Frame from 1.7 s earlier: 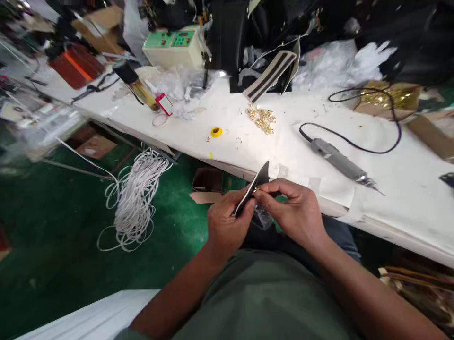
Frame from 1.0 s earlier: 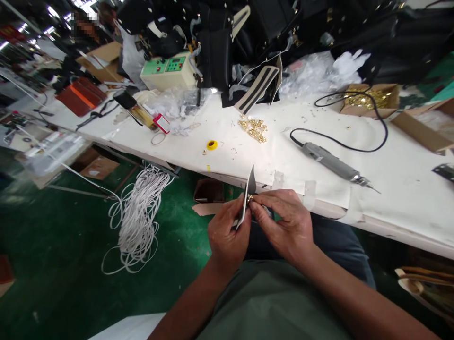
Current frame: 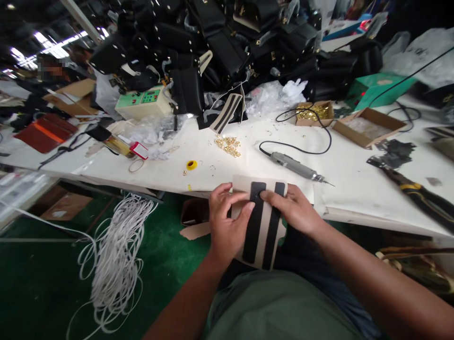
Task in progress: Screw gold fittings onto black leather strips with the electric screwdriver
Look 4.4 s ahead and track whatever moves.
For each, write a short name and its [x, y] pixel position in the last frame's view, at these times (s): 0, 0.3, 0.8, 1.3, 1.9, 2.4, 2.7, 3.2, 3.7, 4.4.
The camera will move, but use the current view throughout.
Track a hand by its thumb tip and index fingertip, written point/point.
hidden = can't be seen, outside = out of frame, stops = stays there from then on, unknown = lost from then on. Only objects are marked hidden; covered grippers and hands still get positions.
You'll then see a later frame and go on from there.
beige leather panel with black strips: [260, 223] [283, 220] [286, 234] [279, 214] [274, 208] [273, 206] [269, 203] [266, 205] [271, 204] [268, 209]
left hand: [248, 204]/[246, 197] [272, 199]/[263, 196] [278, 209]/[271, 208] [270, 189]/[268, 181] [272, 188]/[272, 184] [272, 187]/[271, 184] [270, 185]/[270, 182] stops
right hand: [261, 195]/[264, 202] [280, 191]/[286, 198] [286, 201]/[294, 211] [272, 183]/[276, 188] [271, 185]/[276, 189] [280, 183]/[283, 184] [322, 180]/[321, 183] [319, 143]/[316, 143] [303, 135]/[301, 136] [332, 141]/[332, 144]

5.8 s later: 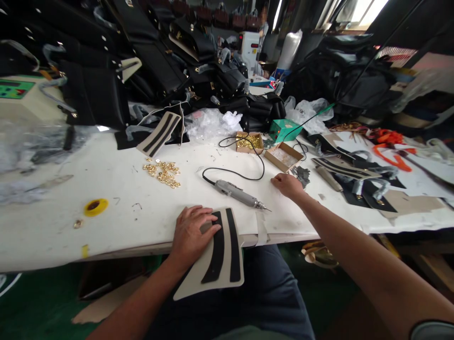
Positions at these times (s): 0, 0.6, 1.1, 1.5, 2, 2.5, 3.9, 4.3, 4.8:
right hand: [273, 180]/[275, 184] [274, 181]/[275, 185] [275, 184]/[273, 185] [280, 187]/[280, 188] [272, 181]/[274, 183] [281, 178]/[281, 183] [278, 185]/[280, 189] [278, 184]/[279, 188] [288, 198]/[285, 198]

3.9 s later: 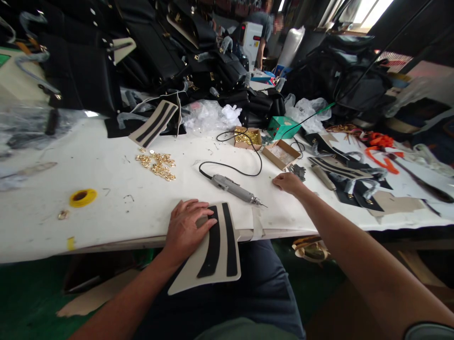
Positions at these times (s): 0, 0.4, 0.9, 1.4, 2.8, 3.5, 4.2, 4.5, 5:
beige leather panel with black strips: [211, 246] [212, 246] [212, 245] [212, 246] [212, 247] [213, 237] [213, 239] [218, 242] [223, 248]
right hand: [274, 182]/[276, 186] [274, 180]/[275, 185] [283, 195]/[280, 195] [283, 195]/[284, 198] [271, 177]/[271, 179] [265, 178]/[269, 176] [272, 175]/[271, 179] [274, 177]/[274, 180] [214, 218]/[216, 223]

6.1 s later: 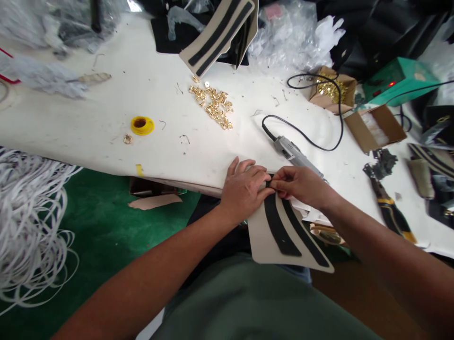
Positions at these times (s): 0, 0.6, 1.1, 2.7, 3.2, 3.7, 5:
beige leather panel with black strips: [282, 227] [278, 217] [274, 217] [278, 224] [279, 221] [283, 220] [278, 208]
grey electric screwdriver: [299, 159] [299, 159] [297, 157] [366, 165] [360, 164] [362, 162] hidden
left hand: [273, 190]/[269, 181] [273, 191]/[270, 182] [272, 190]/[269, 183] [275, 191]/[269, 180] [276, 189]/[269, 181] [277, 190]/[272, 180] [282, 197]/[278, 187]
right hand: [269, 186]/[273, 187] [272, 183]/[272, 188] [295, 166]/[300, 156] [295, 172]/[298, 171] [290, 172]/[290, 169] [289, 171]/[290, 169] unknown

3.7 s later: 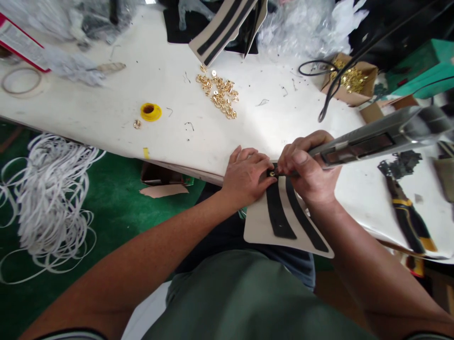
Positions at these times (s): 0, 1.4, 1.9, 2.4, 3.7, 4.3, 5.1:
beige leather panel with black strips: [282, 211] [277, 198] [277, 197] [277, 196] [263, 221] [273, 226] [276, 229]
grey electric screwdriver: [365, 143] hidden hidden hidden [308, 145] stops
left hand: [278, 180]/[273, 170] [281, 187]/[279, 178] unknown

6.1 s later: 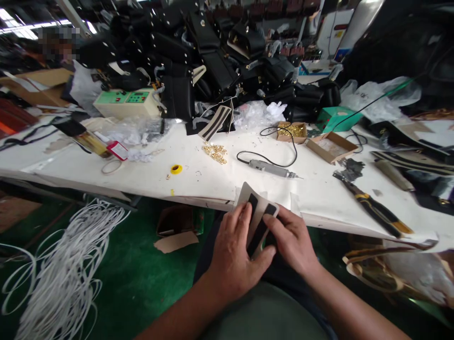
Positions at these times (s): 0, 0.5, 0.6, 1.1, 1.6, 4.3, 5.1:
beige leather panel with black strips: [255, 222] [255, 231] [255, 230] [263, 229] [263, 229] stops
grey electric screwdriver: [271, 169] [271, 169] [271, 169] [267, 166] [266, 166] hidden [278, 161]
left hand: [265, 242]/[253, 204] [255, 205]/[256, 194] [256, 205]/[257, 194] [259, 206]/[258, 195] [261, 206]/[258, 195] [262, 203]/[261, 196] [263, 202]/[261, 195]
right hand: [264, 213]/[257, 211] [266, 193]/[262, 196] [265, 192]/[263, 196] [264, 169]/[267, 163] [260, 167]/[265, 163] unknown

